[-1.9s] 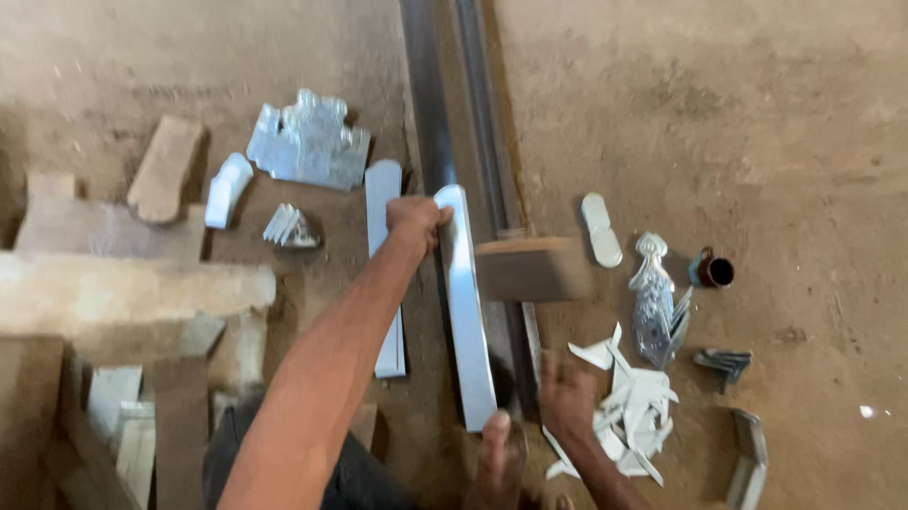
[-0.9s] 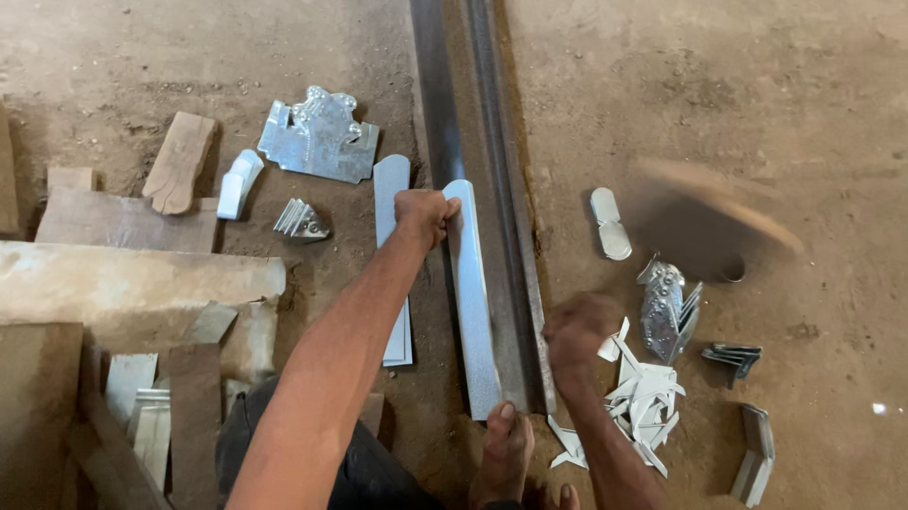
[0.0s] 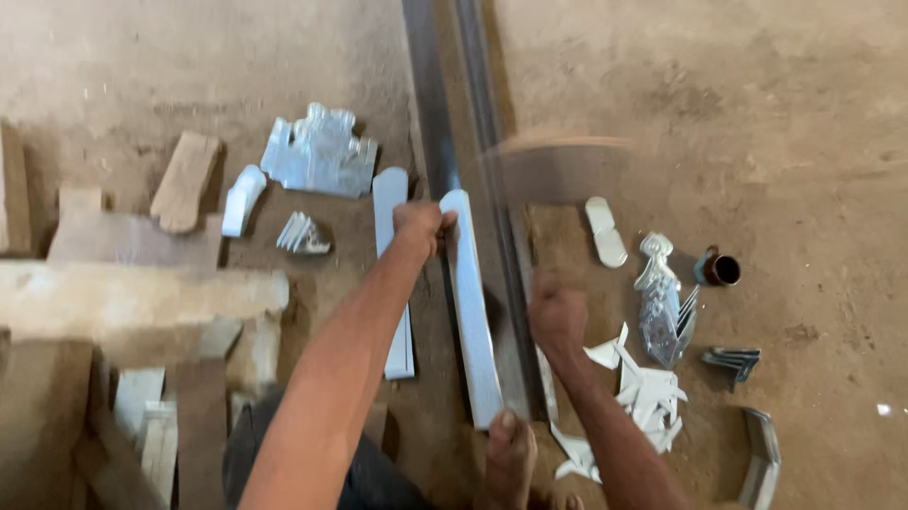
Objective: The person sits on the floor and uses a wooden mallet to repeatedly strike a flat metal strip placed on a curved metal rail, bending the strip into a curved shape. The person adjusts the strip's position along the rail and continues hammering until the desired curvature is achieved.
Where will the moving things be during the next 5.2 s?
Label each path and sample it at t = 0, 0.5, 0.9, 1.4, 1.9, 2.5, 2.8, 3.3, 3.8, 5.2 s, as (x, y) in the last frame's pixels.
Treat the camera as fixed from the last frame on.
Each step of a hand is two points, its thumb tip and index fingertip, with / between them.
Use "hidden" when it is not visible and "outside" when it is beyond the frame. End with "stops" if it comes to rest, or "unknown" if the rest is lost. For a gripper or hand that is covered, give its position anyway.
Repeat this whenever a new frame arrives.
wooden mallet: (556, 171) (608, 195) (751, 275) (790, 408) (564, 319) outside (575, 348) (570, 335) (566, 331) (591, 353)
long metal strip with a rounded end: (471, 310) (469, 307) (456, 272) (455, 265) (459, 266) (458, 264) (458, 265) (395, 362) (419, 381) (562, 336)
left hand: (451, 208)/(446, 210) (455, 219)/(448, 221) (467, 339)/(460, 320) (467, 329)/(463, 309) (470, 331)/(464, 310) (471, 326)/(464, 312) (470, 324)/(467, 302) (412, 435)/(417, 436) (388, 443)/(418, 472) (490, 365)/(493, 337)
right hand: (558, 257)/(554, 276) (580, 301)/(569, 319) (677, 390)/(645, 406) (653, 453)/(623, 439) (583, 445)/(573, 442) (658, 489)/(616, 477) (588, 450)/(580, 476) (564, 433)/(576, 419) (571, 430)/(581, 422) (500, 342)/(528, 350)

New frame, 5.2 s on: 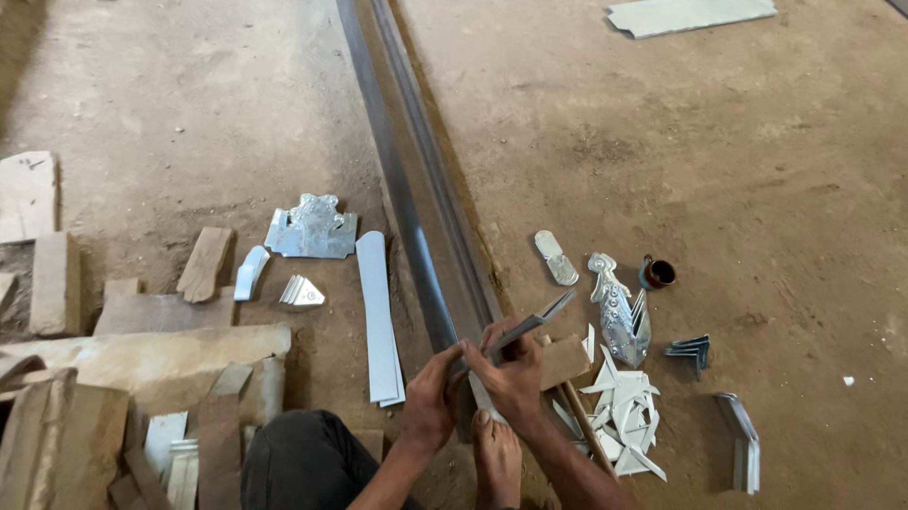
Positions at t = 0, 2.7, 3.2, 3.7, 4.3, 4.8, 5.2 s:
wooden mallet: (560, 361) (560, 361) (560, 361) (560, 361) (557, 369) (594, 368) (526, 375)
long metal strip with a rounded end: (514, 333) hidden hidden (459, 280) (419, 310) (423, 303) (429, 295)

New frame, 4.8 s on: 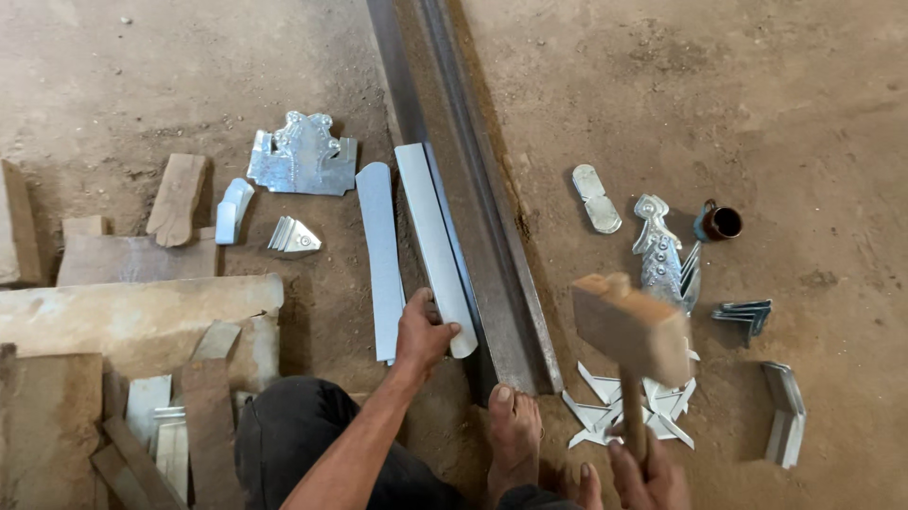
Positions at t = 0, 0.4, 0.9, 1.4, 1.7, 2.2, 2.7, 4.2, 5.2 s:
wooden mallet: (631, 330) (550, 332) (662, 388) (572, 332) (539, 340) (648, 305) (558, 187) (847, 270) (573, 294)
long metal strip with a rounded end: (436, 251) (443, 242) (444, 242) (445, 240) (444, 239) (463, 285) (466, 294) stops
left hand: (457, 323)/(447, 297) (470, 323)/(461, 295) (470, 326)/(458, 297) (473, 321)/(457, 290) (475, 324)/(462, 297) (489, 366)/(461, 335) (441, 187)/(438, 198) (437, 196)/(433, 206) (438, 186)/(432, 194)
right hand: (617, 444)/(631, 429) (590, 445)/(586, 454) (607, 437)/(602, 433) (618, 432)/(613, 425) (609, 437)/(606, 427) (588, 379)/(584, 380) (569, 269)/(553, 297) (630, 274)/(593, 282) (636, 356)/(617, 366)

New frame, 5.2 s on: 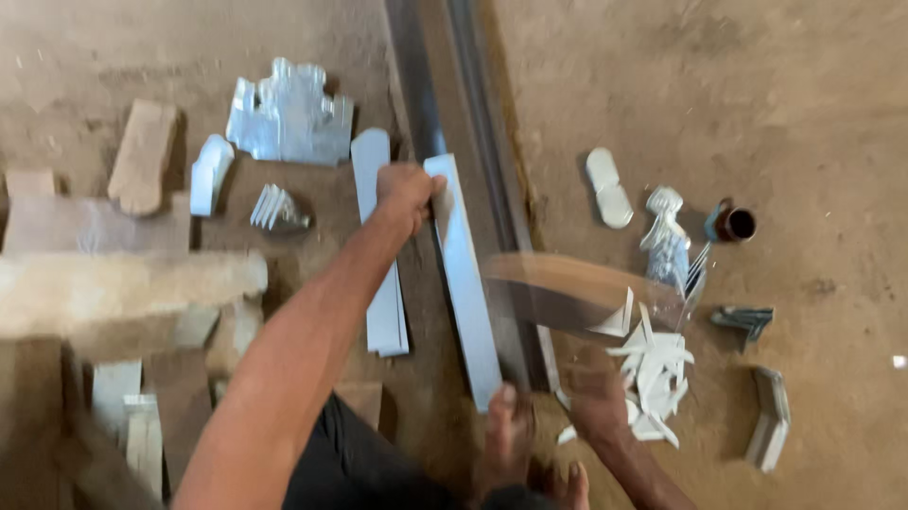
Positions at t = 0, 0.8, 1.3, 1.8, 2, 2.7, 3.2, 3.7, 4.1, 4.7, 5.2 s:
wooden mallet: (582, 295) outside (781, 320) (646, 243) (527, 264) (734, 234) (745, 190) (729, 114) (604, 261) (627, 229) (787, 447)
long metal strip with a rounded end: (464, 282) (466, 278) (465, 277) (465, 283) (465, 282) (463, 283) (463, 283) (465, 280) (461, 279) (447, 231) (446, 228)
left hand: (443, 162)/(435, 170) (446, 173)/(437, 175) (442, 173)/(430, 178) (442, 176)/(431, 182) (442, 178)/(430, 182) (440, 173)/(428, 182) (444, 169)/(431, 182) (440, 171)/(437, 177) (474, 316)/(448, 286) (462, 300)/(456, 284) (464, 303)/(458, 288)
right hand: (641, 363)/(618, 370) (709, 457)/(679, 452) (662, 417)/(637, 417) (646, 361)/(623, 365) (595, 345)/(580, 359) (574, 294)/(560, 317) (577, 261)/(556, 283) (583, 225)/(555, 255) (577, 337)/(562, 360) (583, 364)/(574, 376) (641, 428)/(610, 426)

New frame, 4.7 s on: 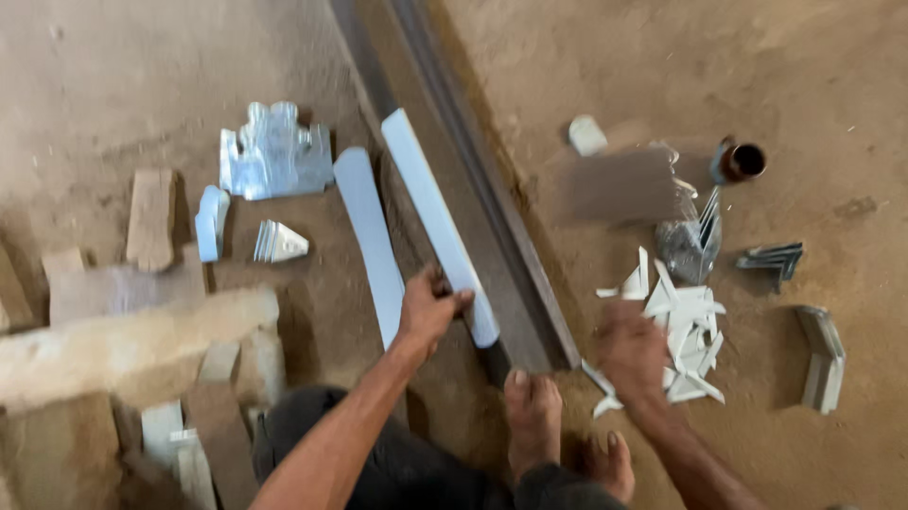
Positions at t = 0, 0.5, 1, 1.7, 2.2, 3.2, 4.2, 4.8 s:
wooden mallet: (617, 187) (822, 379) (588, 285) (588, 285) (599, 282) (687, 325) (503, 93) (731, 46)
long metal strip with a rounded end: (440, 228) (439, 226) (522, 228) (559, 181) (436, 184) (445, 197) (474, 265) (476, 265)
left hand: (468, 292)/(460, 278) (471, 294)/(463, 282) (488, 244)/(489, 233) (503, 243)/(499, 235) (441, 188)/(426, 170) (448, 209)/(439, 195) (474, 266)/(457, 249) (477, 266)/(465, 253)
right hand: (602, 333)/(596, 346) (668, 386)/(638, 390) (652, 331)/(597, 326) (538, 297)/(538, 252) (625, 376)/(639, 357) (655, 420)/(648, 411) (525, 200)/(521, 209) (552, 229)/(552, 237)

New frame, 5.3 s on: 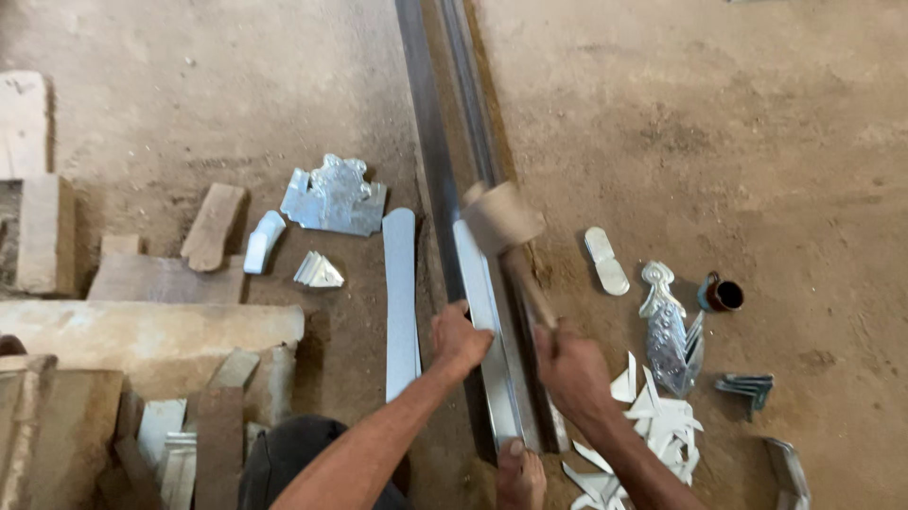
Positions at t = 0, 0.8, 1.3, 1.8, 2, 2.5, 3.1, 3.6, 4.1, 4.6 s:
wooden mallet: (501, 220) (691, 312) (618, 319) (559, 325) (567, 336) (588, 364) outside (866, 430) (622, 427) (595, 407)
long metal strip with a rounded end: (488, 334) (494, 331) (493, 333) (493, 336) (491, 332) (491, 331) (489, 332) (479, 311) (473, 294) (509, 359)
left hand: (486, 332)/(480, 313) (473, 230)/(463, 232) (467, 232)/(455, 234) (468, 231)/(446, 222) (468, 236)/(449, 230) (468, 233)/(449, 225) (467, 231)/(443, 220) (480, 303)/(469, 296) (476, 277)/(467, 276) (525, 368)/(524, 359)
right hand: (555, 329)/(560, 347) (656, 420)/(650, 414) (693, 423)/(681, 404) (610, 430)/(609, 423) (688, 477)/(676, 458) (629, 472)/(629, 466) outside/(648, 502) outside outside (523, 429)/(537, 389)

